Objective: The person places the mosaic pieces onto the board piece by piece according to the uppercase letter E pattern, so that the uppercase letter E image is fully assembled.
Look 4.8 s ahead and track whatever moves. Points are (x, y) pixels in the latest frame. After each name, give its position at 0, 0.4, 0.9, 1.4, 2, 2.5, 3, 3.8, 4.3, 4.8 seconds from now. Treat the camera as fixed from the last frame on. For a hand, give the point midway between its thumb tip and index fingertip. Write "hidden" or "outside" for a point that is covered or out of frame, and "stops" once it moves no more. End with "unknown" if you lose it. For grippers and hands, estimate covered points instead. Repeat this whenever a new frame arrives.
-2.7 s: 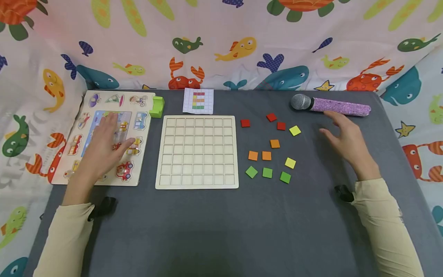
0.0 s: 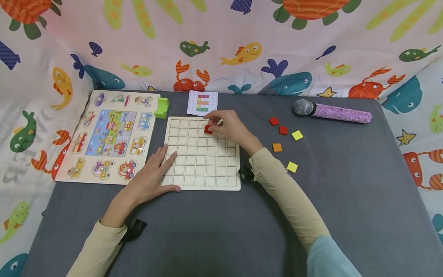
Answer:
red square tile: (208, 129) (195, 131) stops
red square tile: (274, 121) (274, 121) (274, 121) (274, 121) (274, 121) (274, 121) (274, 122) (242, 123) (215, 126) (203, 129)
right hand: (209, 124) (195, 125) (192, 127) (201, 122) (260, 116) (276, 120) (274, 119) (244, 118) (217, 121) (205, 124)

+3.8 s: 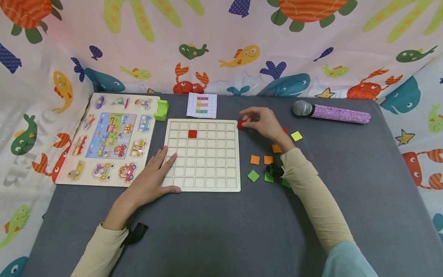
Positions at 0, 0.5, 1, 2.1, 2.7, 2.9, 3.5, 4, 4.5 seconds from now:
red square tile: (242, 124) (215, 127) (203, 131) stops
red square tile: (285, 131) (285, 131) (285, 131) (285, 131) (284, 131) (283, 131) (282, 131) (264, 132) (235, 133)
right hand: (243, 119) (216, 122) (204, 126) (207, 128) (263, 121) (276, 123) (281, 129) (264, 125) (234, 128)

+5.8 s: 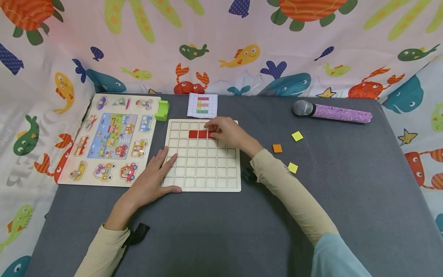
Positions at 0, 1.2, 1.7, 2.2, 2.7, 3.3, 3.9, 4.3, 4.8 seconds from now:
yellow square tile: (297, 136) (297, 138) (289, 139) (258, 136) (221, 139) (198, 140) (192, 143) stops
right hand: (210, 132) (295, 136) (288, 133) (258, 130) (220, 133) (198, 134) (191, 140) (194, 136) (239, 131)

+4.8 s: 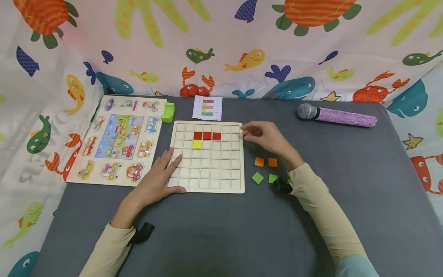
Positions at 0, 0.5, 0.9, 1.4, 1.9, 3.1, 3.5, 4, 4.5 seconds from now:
orange square tile: (281, 151) (280, 151) (281, 151) (270, 147) (241, 148) (197, 152) stops
right hand: (243, 133) (279, 145) (279, 147) (269, 142) (240, 143) (195, 146) (195, 149) (209, 147) (247, 150)

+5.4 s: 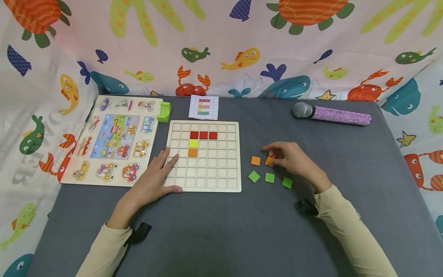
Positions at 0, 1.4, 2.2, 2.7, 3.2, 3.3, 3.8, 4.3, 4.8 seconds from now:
orange square tile: (270, 161) (207, 149) (202, 152) stops
orange square tile: (255, 161) (255, 161) (255, 161) (255, 161) (255, 160) (255, 160) (251, 160) (233, 151) (214, 152)
right hand: (267, 156) (205, 144) (201, 149) (227, 147) (253, 156) (254, 157) (251, 155) (234, 146) (214, 147)

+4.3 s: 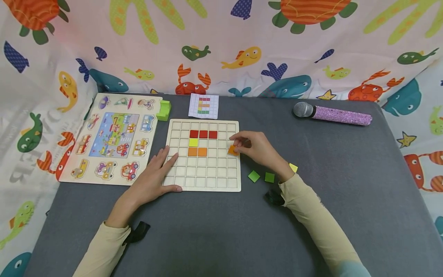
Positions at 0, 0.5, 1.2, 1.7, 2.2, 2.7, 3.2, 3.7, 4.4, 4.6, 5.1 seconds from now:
orange square tile: (233, 151) (214, 151) (212, 152) (212, 152) (212, 152) (212, 152) (212, 152) (212, 152) hidden hidden hidden
yellow square tile: (293, 168) (293, 168) (293, 168) (293, 168) (293, 168) (292, 167) (273, 160) (239, 158) (201, 160) (194, 158) (191, 161)
right hand: (234, 145) (214, 146) (211, 149) (230, 149) (278, 157) (287, 164) (270, 153) (237, 153) (198, 154) (191, 152) (187, 156)

